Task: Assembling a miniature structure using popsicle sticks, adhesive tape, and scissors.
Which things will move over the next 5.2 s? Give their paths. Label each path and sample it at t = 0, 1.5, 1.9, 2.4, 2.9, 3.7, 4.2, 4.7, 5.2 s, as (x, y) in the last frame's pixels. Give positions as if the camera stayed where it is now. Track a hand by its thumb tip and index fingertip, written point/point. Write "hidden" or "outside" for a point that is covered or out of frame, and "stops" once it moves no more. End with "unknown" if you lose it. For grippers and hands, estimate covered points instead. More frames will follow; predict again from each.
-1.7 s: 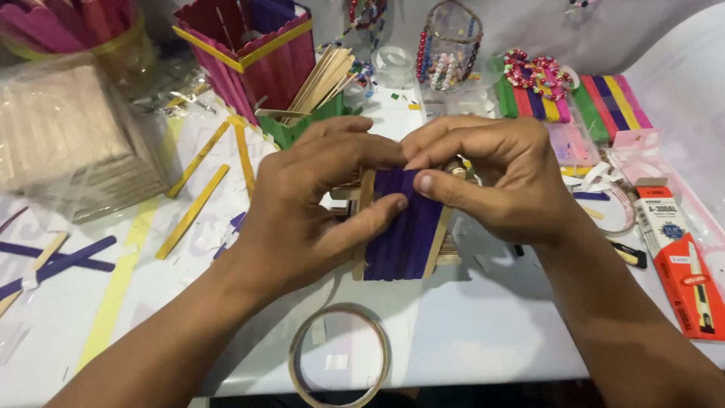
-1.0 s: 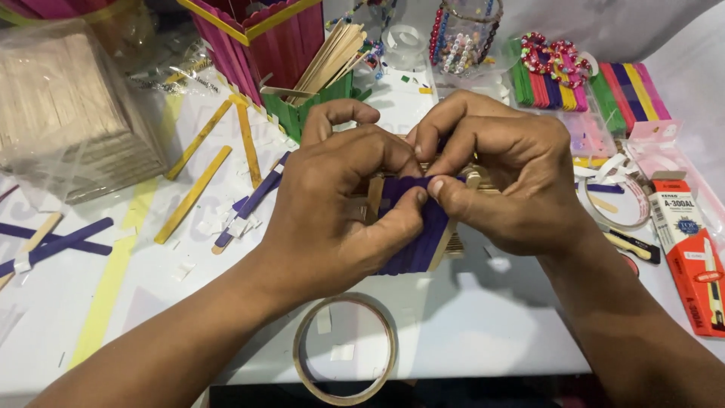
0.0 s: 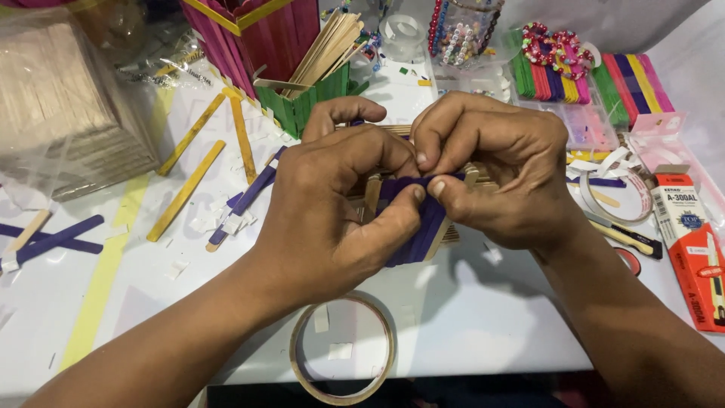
purple and plain popsicle stick box: (410, 204) (407, 182) (410, 182) (405, 180) (401, 164) (414, 159) (518, 178) (435, 174) (398, 159)
left hand: (420, 190)/(403, 187) (434, 183)/(424, 181) (429, 180)/(419, 180) (418, 177)/(406, 176) (402, 166)/(399, 160) (417, 173)/(323, 27) (440, 207)/(398, 179) (283, 67)/(309, 144) (23, 31)/(228, 68)
right hand: (425, 182)/(441, 185) (429, 161)/(432, 166) (435, 164)/(431, 163) (421, 161)/(424, 164) (424, 175)/(421, 107) (443, 174)/(438, 41) (549, 142)/(493, 79) (485, 208)/(458, 168) (445, 192)/(428, 163)

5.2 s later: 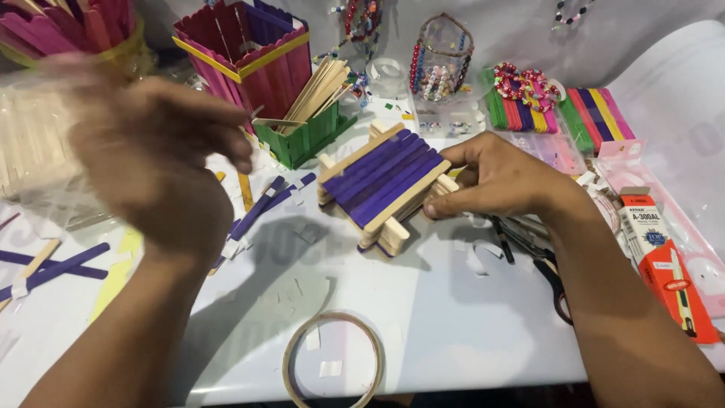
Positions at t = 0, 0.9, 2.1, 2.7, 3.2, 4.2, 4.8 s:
purple and plain popsicle stick box: (385, 187) (394, 188) (398, 181) (393, 201) (394, 188) (414, 199) (397, 142)
left hand: (89, 104)/(236, 118) (405, 274)/(352, 135) (392, 231)/(375, 152) (350, 147)/(356, 170) (380, 226)/(356, 156) (369, 207)/(373, 177) (358, 186)/(349, 154)
right hand: (429, 217)/(413, 190) (432, 212)/(416, 141) (460, 236)/(425, 134) (448, 235)/(403, 138) (439, 227)/(406, 127) (462, 162)/(426, 106) (427, 214)/(436, 70)

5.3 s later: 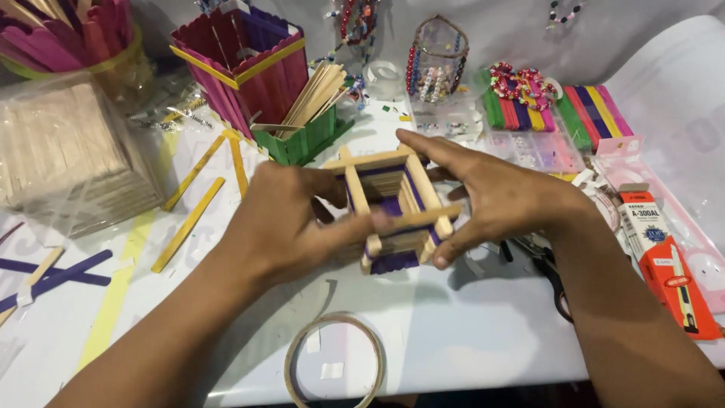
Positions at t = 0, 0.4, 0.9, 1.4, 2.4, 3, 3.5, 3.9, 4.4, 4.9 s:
purple and plain popsicle stick box: (393, 209) (384, 171) (332, 94) (159, 53) (391, 175) (382, 159) (382, 157) (392, 169) (391, 161) (394, 166)
left hand: (388, 216)/(364, 218) (375, 182)/(351, 174) (322, 135)/(304, 122) (80, 91)/(97, 47) (368, 191)/(345, 126) (377, 197)/(326, 101) (388, 208)/(331, 98) (369, 190)/(334, 106) (371, 190)/(335, 89) (365, 194)/(345, 105)
right hand: (435, 269)/(399, 130) (427, 245)/(417, 91) (496, 213)/(499, 22) (514, 62)/(519, 45) (425, 190)/(410, 113) (404, 173)/(406, 148) (395, 183)/(404, 193) (571, 58)/(559, 105) (438, 185)/(443, 98) (436, 185)/(422, 87)

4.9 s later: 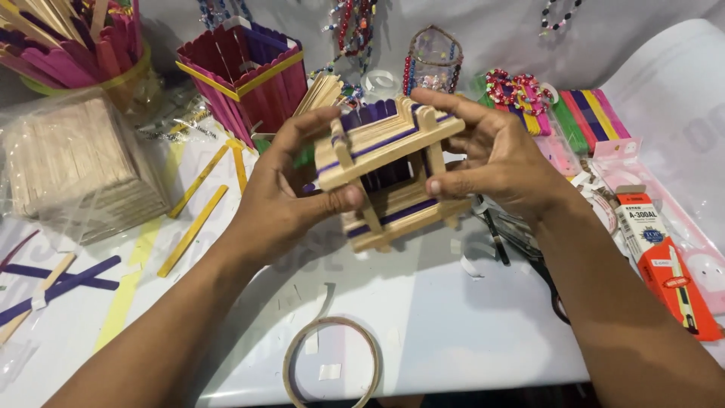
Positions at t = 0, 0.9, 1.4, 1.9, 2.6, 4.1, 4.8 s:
purple and plain popsicle stick box: (389, 172) (399, 140) (386, 158) (380, 155) (388, 167) (383, 158) (384, 168)
left hand: (359, 199)/(340, 115) (351, 182)/(319, 102) (359, 195)/(336, 123) (350, 187)/(335, 121) (361, 200)/(341, 115) (355, 182)/(330, 123) (347, 175)/(330, 125)
right hand: (430, 190)/(416, 95) (446, 169)/(428, 109) (439, 180)/(413, 108) (520, 76)/(457, 76) (439, 139)/(434, 121) (429, 201)/(426, 110) (430, 175)/(411, 111)

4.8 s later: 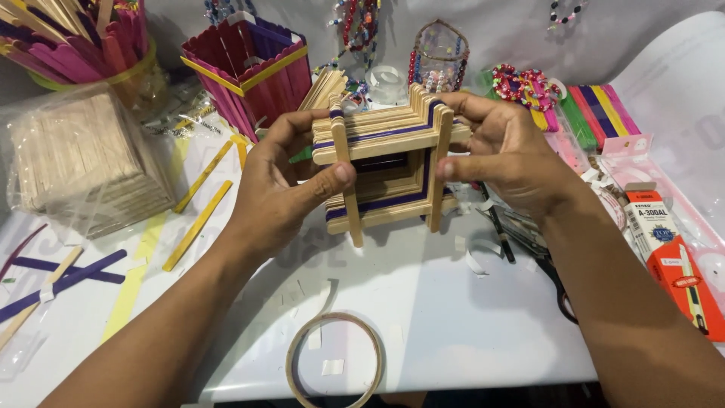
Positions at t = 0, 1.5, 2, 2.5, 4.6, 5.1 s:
purple and plain popsicle stick box: (387, 162) (393, 155) (396, 155) (387, 171) (389, 212) (389, 212)
left hand: (350, 169)/(333, 118) (368, 210)/(339, 112) (371, 213)/(339, 121) (355, 174)/(326, 97) (152, 85)/(207, 88) (180, 87)/(233, 96)
right hand: (434, 169)/(416, 105) (432, 193)/(428, 88) (433, 209)/(420, 97) (441, 179)/(427, 91) unknown

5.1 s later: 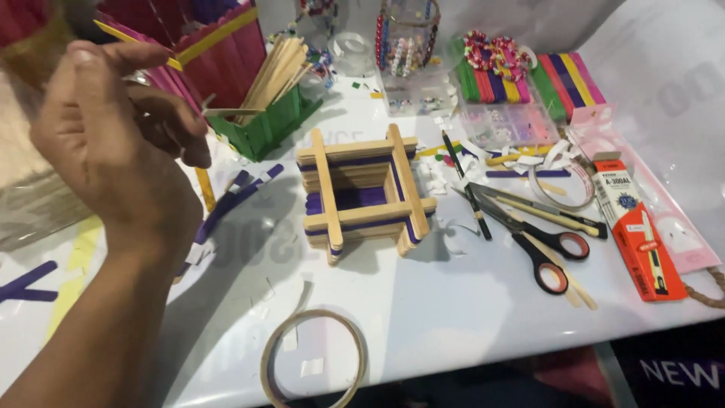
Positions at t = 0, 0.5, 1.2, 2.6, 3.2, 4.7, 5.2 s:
bunch of plain popsicle sticks: (272, 77) (272, 77) (272, 77) (272, 77) (272, 77) (273, 65) (276, 24)
yellow and black utility knife: (544, 211) (544, 211) (536, 196) (538, 202) (526, 188) hidden hidden
left hand: (86, 52)/(164, 65) (163, 72)/(160, 62) (199, 84)/(195, 74) outside/(65, 35) (147, 37)/(149, 45) (213, 72)/(212, 92) (218, 76)/(218, 85)

